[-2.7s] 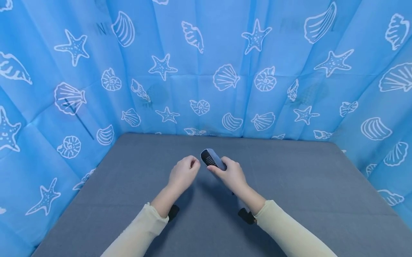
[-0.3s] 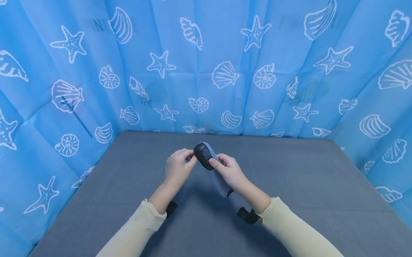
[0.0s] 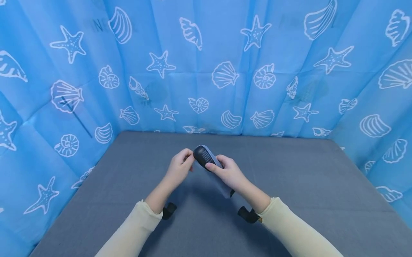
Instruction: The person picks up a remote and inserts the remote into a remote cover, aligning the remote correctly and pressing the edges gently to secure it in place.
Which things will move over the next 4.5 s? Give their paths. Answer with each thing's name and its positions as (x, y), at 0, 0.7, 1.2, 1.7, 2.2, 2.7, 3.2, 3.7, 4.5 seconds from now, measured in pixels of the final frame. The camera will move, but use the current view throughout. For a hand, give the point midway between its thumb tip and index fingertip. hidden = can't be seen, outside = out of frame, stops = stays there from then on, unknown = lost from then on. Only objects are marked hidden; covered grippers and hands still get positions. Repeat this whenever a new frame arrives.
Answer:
black remote control: (214, 170) (213, 168) (213, 168) (213, 169) (212, 171) (213, 172) (212, 170) (211, 170) (204, 171)
translucent silicone remote cover: (214, 173) (213, 169) (213, 170) (213, 171) (212, 173) (213, 173) (212, 172) (211, 172) (204, 171)
left hand: (199, 157) (195, 159) (196, 160) (199, 160) (198, 159) (201, 159) (209, 162) (209, 163) (213, 163)
right hand: (210, 164) (212, 165) (211, 165) (211, 166) (212, 165) (215, 163) (217, 158) (217, 160) (223, 155)

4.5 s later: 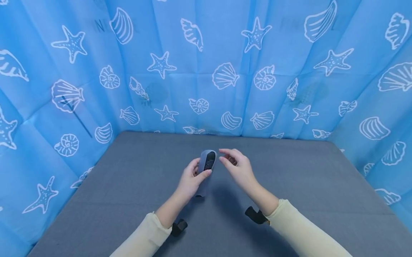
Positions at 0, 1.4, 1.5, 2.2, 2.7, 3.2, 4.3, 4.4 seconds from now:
black remote control: (204, 172) (200, 173) (199, 173) (202, 172) (198, 170) (196, 167) (201, 157) (200, 157)
translucent silicone remote cover: (204, 172) (200, 173) (199, 173) (202, 172) (198, 170) (196, 167) (201, 157) (200, 157)
left hand: (213, 164) (210, 169) (210, 168) (213, 168) (209, 167) (210, 169) (183, 151) (181, 150)
right hand: (223, 156) (224, 157) (221, 159) (224, 160) (222, 162) (217, 169) (220, 165) (221, 165)

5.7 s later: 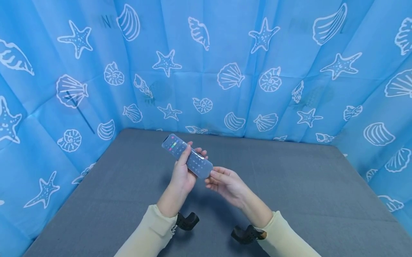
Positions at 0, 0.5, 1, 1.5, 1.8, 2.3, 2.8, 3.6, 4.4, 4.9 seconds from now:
black remote control: (189, 156) (189, 158) (185, 157) (180, 159) (178, 160) (179, 163) (179, 163) (178, 164) (182, 163) (182, 165)
translucent silicone remote cover: (189, 156) (189, 158) (187, 158) (181, 160) (180, 160) (181, 163) (179, 164) (178, 164) (182, 163) (182, 165)
left hand: (195, 144) (193, 144) (188, 142) (182, 144) (178, 143) (179, 147) (176, 147) (177, 148) (185, 149) (184, 151)
right hand: (212, 171) (214, 172) (217, 170) (209, 174) (211, 174) (214, 173) (212, 176) (208, 187) (209, 185) (211, 175)

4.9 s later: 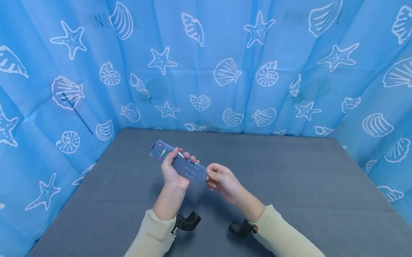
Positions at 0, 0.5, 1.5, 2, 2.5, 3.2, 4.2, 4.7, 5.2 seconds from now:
black remote control: (180, 163) (178, 164) (180, 164) (181, 165) (185, 165) (197, 159) (201, 162) (204, 167) (210, 174)
translucent silicone remote cover: (180, 163) (178, 164) (180, 164) (181, 165) (185, 165) (197, 159) (201, 162) (204, 167) (210, 174)
left hand: (182, 149) (183, 151) (184, 152) (185, 152) (194, 153) (203, 157) (203, 166) (206, 171) (210, 177)
right hand: (210, 172) (207, 171) (206, 172) (210, 174) (211, 177) (217, 177) (219, 179) (221, 168) (221, 166)

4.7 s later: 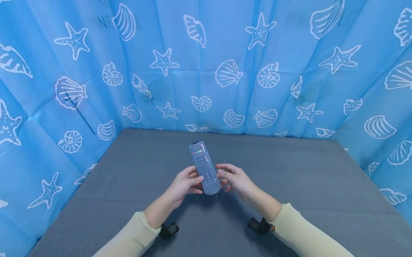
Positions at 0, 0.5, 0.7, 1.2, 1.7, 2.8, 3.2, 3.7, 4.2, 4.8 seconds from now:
black remote control: (205, 168) (211, 174) (212, 177) (216, 181) (216, 181) (214, 177) (213, 175) stops
translucent silicone remote cover: (205, 168) (211, 174) (212, 177) (216, 181) (216, 181) (214, 177) (213, 175) stops
left hand: (206, 172) (211, 177) (213, 180) (216, 184) (214, 182) (212, 177) (211, 176) (211, 175) stops

